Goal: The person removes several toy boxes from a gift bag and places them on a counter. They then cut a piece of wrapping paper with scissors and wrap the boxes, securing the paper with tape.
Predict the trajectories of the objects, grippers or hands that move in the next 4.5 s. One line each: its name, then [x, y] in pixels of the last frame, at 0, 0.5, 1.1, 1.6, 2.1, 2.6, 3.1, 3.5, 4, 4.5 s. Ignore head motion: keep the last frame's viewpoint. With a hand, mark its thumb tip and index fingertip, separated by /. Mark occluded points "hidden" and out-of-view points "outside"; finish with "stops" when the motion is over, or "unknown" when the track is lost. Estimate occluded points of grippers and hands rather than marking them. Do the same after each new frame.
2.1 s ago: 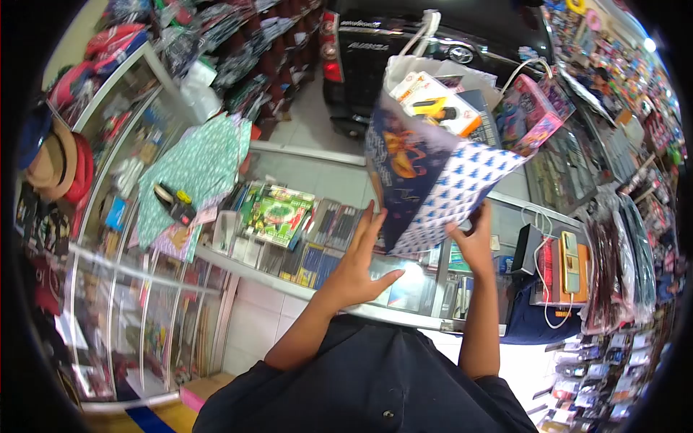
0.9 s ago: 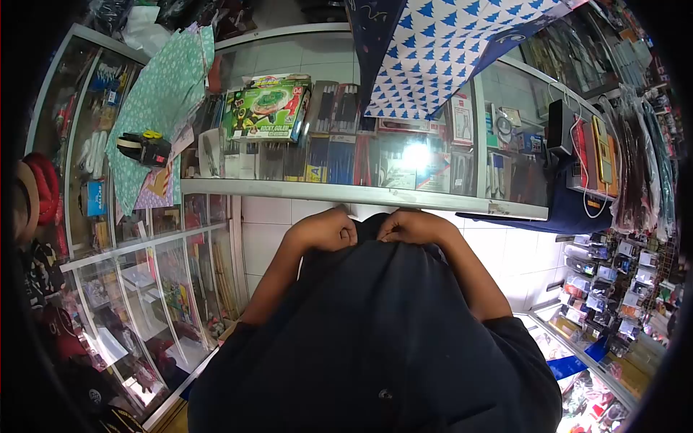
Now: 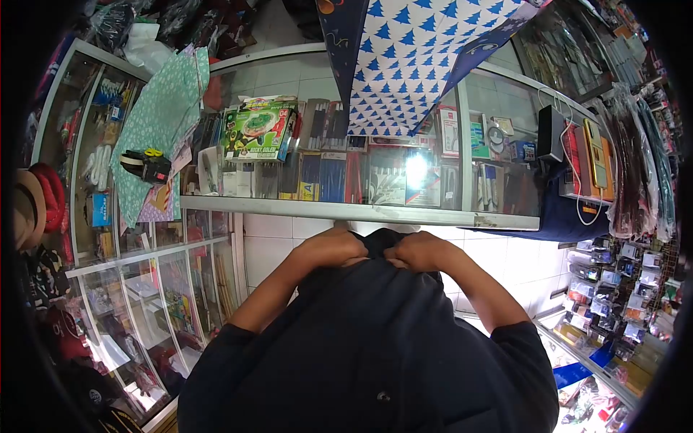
blue and white Christmas gift bag: [409, 63] [409, 63] [409, 63] [413, 19] [406, 29] [406, 20] [408, 32] [402, 25] [405, 23] [406, 18]
pink and blue cartoon toy box: outside outside outside hidden [457, 115] [484, 109] [484, 109] [484, 109] [484, 109] hidden
white and orange toy truck box: outside outside outside outside outside outside outside hidden [483, 113] [468, 113]
left hand: [367, 263]/[353, 259] [352, 260]/[346, 259] [372, 169]/[373, 141] [378, 128]/[362, 51] [395, 102]/[329, 36] [401, 77]/[315, 0] [378, 37]/outside [387, 32]/outside [390, 38]/outside [402, 43]/outside
right hand: [391, 267]/[396, 263] [386, 261]/[385, 257] outside unknown

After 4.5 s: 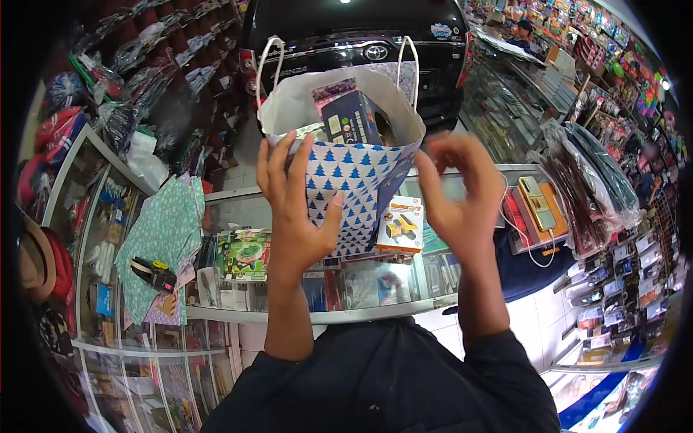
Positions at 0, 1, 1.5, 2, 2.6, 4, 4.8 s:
blue and white Christmas gift bag: [342, 165] [339, 166] [346, 164] [340, 170] [338, 163] [332, 166] [325, 144]
dark toy box with round gold window: [355, 119] [473, 149] [456, 212] [452, 205] stops
pink pony toy box: [334, 93] [334, 93] [334, 93] [334, 93] [351, 39] [444, 218] [414, 222]
left hand: [334, 196]/[312, 139] [334, 201]/[304, 144] [328, 195]/[291, 143] [332, 196]/[297, 146] [328, 203]/[296, 150] [280, 162]/[259, 151] [299, 212]/[301, 199]
right hand: [419, 156]/[432, 143] [501, 172]/[524, 83] [449, 245]/[441, 210] [349, 106]/[333, 66] [374, 57]/[377, 7] [426, 235]/[467, 215] [387, 146]/[384, 119]

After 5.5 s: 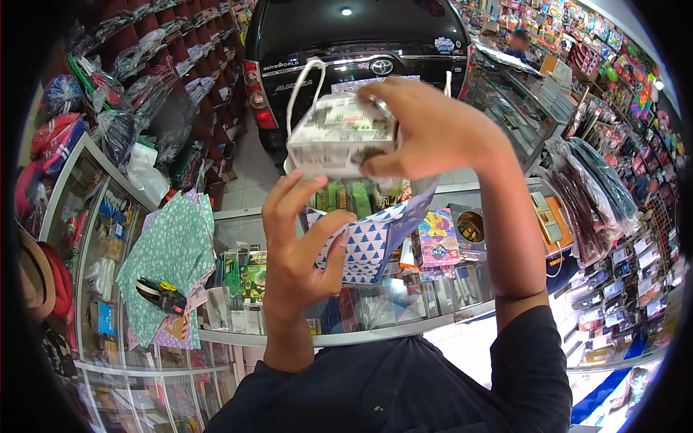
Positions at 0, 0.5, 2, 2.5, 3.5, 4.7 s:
blue and white Christmas gift bag: [366, 225] [357, 191] [370, 173] [374, 173] [344, 229] [332, 190]
white toy tank box: [344, 135] [524, 183] hidden [506, 210] [506, 210] [478, 209]
shiny plastic-wrapped action toy box: [390, 191] [390, 191] [398, 221] [396, 222] [470, 150] [474, 309]
left hand: [337, 237]/[348, 221] [345, 231]/[346, 200] [364, 291]/[375, 284] [366, 277]/[385, 269] [336, 249]/[344, 221] [460, 354]/[463, 280]
right hand: [377, 165]/[369, 98] [545, 204]/[541, 168] [398, 231]/[382, 194] [386, 236]/[361, 176] [539, 239]/[578, 114] [461, 225]/[499, 193]

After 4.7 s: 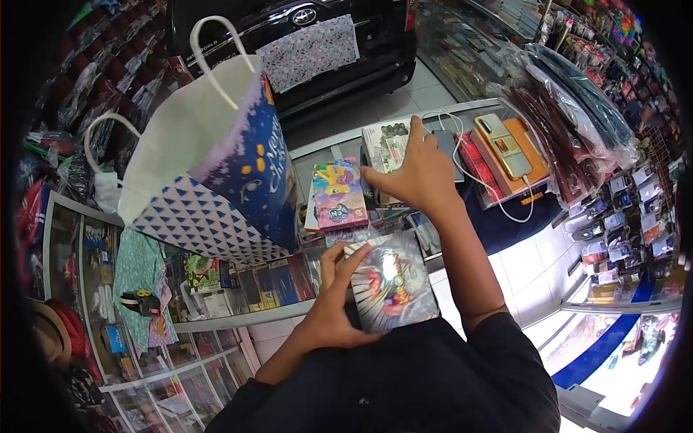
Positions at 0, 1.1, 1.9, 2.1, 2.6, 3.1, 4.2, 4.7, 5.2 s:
blue and white Christmas gift bag: [211, 173] [211, 173] [216, 190] [224, 181] [232, 223] [121, 303] [148, 268] [134, 277] [157, 344]
white toy tank box: [392, 149] [438, 198] [435, 205] stops
shiny plastic-wrapped action toy box: [390, 281] [412, 253] [431, 247] stops
green dinosaur toy box: [148, 234] [148, 234] [148, 234] [148, 234] [148, 234] [148, 234] [240, 296] [206, 296] [149, 293]
left hand: [384, 333]/[366, 247] [410, 277]/[397, 239] [250, 255]/[191, 259] [256, 266]/[216, 245] [245, 326]/[218, 298] [134, 339]/[109, 289] [182, 361]/[167, 355] [182, 356]/[172, 357] [183, 372]/[170, 368]
right hand: [367, 174]/[423, 124] [412, 226]/[466, 167] [268, 257]/[274, 209] [260, 254]/[276, 206] [262, 305]/[279, 266] [158, 325]/[141, 292] [255, 313]/[214, 242] [252, 308]/[196, 255] unknown

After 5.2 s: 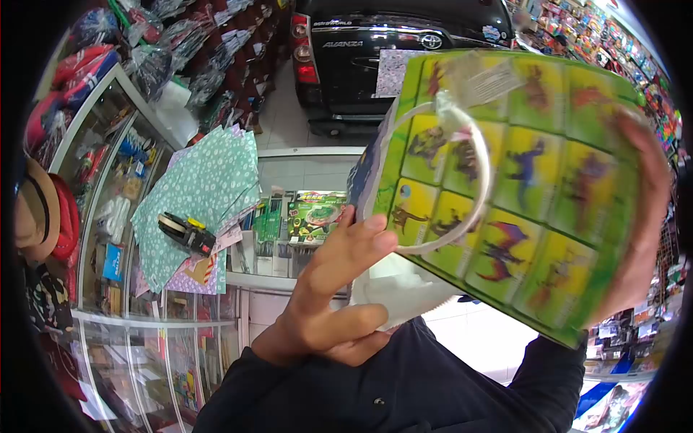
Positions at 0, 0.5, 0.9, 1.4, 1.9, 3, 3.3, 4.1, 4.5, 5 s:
blue and white Christmas gift bag: [392, 271] [439, 215] [444, 268] [352, 236] [339, 251] outside hidden outside outside [210, 371]
green dinosaur toy box: [504, 189] [605, 265] [510, 254] [452, 219] [411, 197] [405, 204] stops
left hand: [393, 318]/[371, 314] [367, 307]/[340, 310] [338, 348]/[326, 357] [219, 348]/[179, 320] [226, 346]/[214, 343] [324, 421]/[305, 432] outside outside/[264, 402] [308, 422]/[297, 401] [255, 374]/[260, 365]
right hand: [558, 236]/[620, 92] [599, 326]/[656, 255] [518, 311]/[553, 230] [455, 270]/[453, 188] [396, 242]/[440, 184] [453, 327]/[489, 236] [495, 384]/[531, 315] [390, 377]/[358, 369] [319, 359]/[282, 355] [277, 348]/[259, 343]

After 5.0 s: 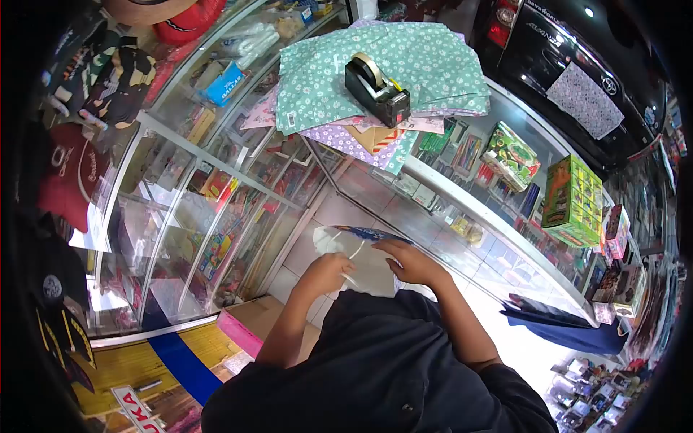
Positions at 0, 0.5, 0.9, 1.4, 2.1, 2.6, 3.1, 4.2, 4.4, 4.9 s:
blue and white Christmas gift bag: [363, 260] [347, 238] [344, 214] [364, 217] stops
left hand: [340, 277]/[353, 270] [348, 249]/[349, 247] [339, 235]/[340, 234] [352, 243]/[357, 234] [389, 167]/[390, 152] [418, 111]/[387, 83] [409, 116]/[364, 85] [404, 256]/[405, 257] [395, 259]/[398, 260] [415, 252]/[405, 247]
right hand: [390, 261]/[374, 246] [384, 264]/[375, 253] [379, 271]/[372, 261] [378, 257]/[372, 247] [419, 240]/[412, 223] [485, 224]/[478, 210] [502, 217]/[494, 206] [440, 255]/[438, 254] [430, 259]/[428, 257] [430, 260]/[433, 256]

